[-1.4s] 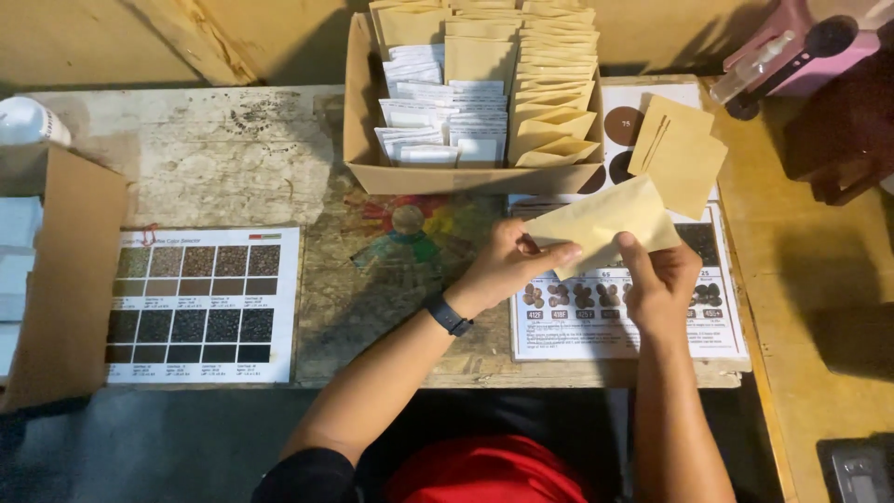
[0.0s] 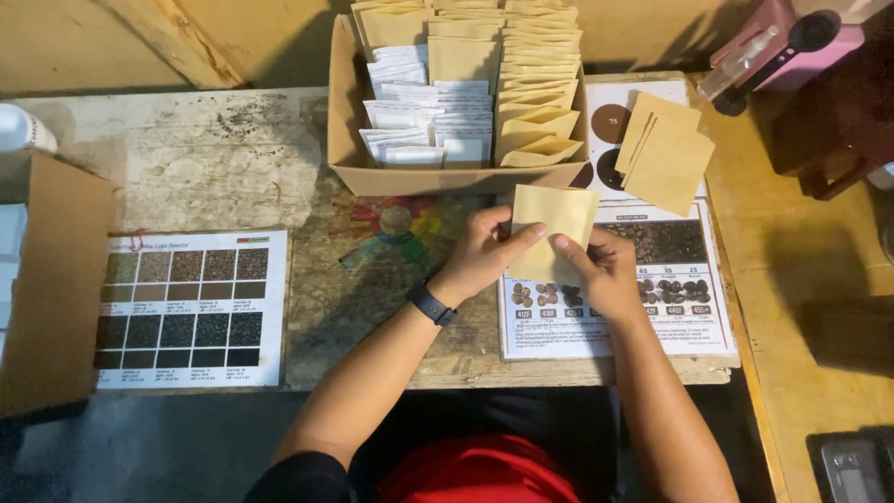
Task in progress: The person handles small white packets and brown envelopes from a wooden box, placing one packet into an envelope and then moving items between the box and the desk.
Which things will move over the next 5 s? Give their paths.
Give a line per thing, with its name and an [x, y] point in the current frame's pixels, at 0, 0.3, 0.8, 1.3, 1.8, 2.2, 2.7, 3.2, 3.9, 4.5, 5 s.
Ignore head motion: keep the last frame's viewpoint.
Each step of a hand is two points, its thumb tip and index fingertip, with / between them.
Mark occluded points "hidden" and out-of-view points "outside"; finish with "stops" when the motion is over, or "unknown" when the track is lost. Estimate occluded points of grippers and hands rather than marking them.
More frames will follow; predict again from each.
brown paper envelopes: [553, 228] [541, 231] [534, 221] [567, 212] [548, 200] [524, 183] [525, 183] [535, 184] [550, 226] stops
left hand: [553, 230]/[543, 237] [540, 218]/[537, 211] [552, 216]/[539, 208] [557, 243]/[546, 239] [553, 230]/[517, 210] [516, 223]/[498, 202] [537, 214]/[517, 211] [523, 221]/[498, 193] [552, 259]/[538, 254] [555, 247]/[529, 245] [553, 238]/[534, 233]
right hand: [552, 240]/[552, 252] [538, 249]/[542, 274] [532, 246]/[548, 279] [558, 226]/[562, 230] [434, 328]/[460, 288] [389, 305]/[421, 266] [383, 301]/[421, 264] [402, 286]/[421, 254] [561, 223]/[563, 232] [567, 221]/[567, 226] [551, 220]/[547, 224]

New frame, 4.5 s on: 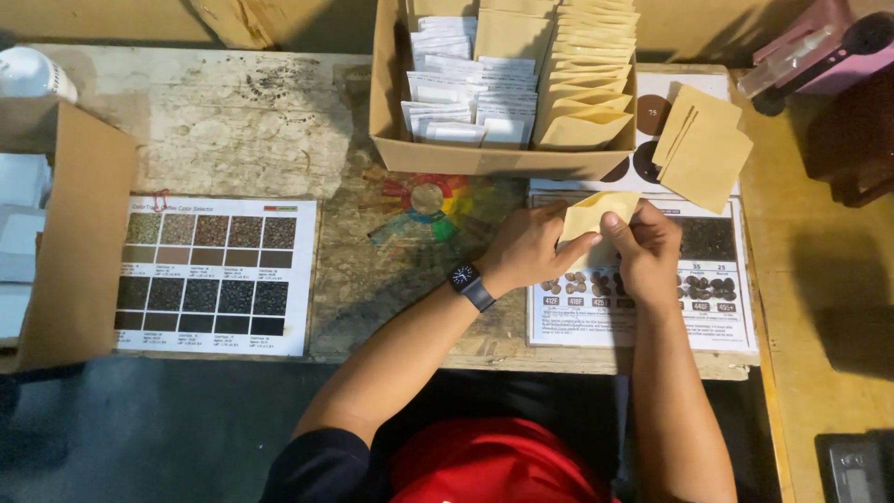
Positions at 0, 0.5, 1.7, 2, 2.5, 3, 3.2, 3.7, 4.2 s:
brown paper envelopes: [596, 221] [596, 215] [597, 208] [595, 200] [582, 11] [516, 26] [507, 25] stops
left hand: [603, 236]/[573, 232] [601, 227]/[580, 221] [566, 238]/[552, 229] [535, 197]/[538, 180] [491, 77]/[498, 59] [485, 92]/[488, 99] [486, 89]/[487, 98] [481, 84]/[486, 86] [478, 81]/[489, 92]
right hand: [607, 211]/[607, 216] [596, 209]/[589, 213] [593, 214]/[597, 217] [597, 208]/[619, 183] [574, 24]/[604, 71] [547, 40]/[543, 19] [526, 39]/[532, 53] [527, 48]/[531, 37] [519, 73]/outside

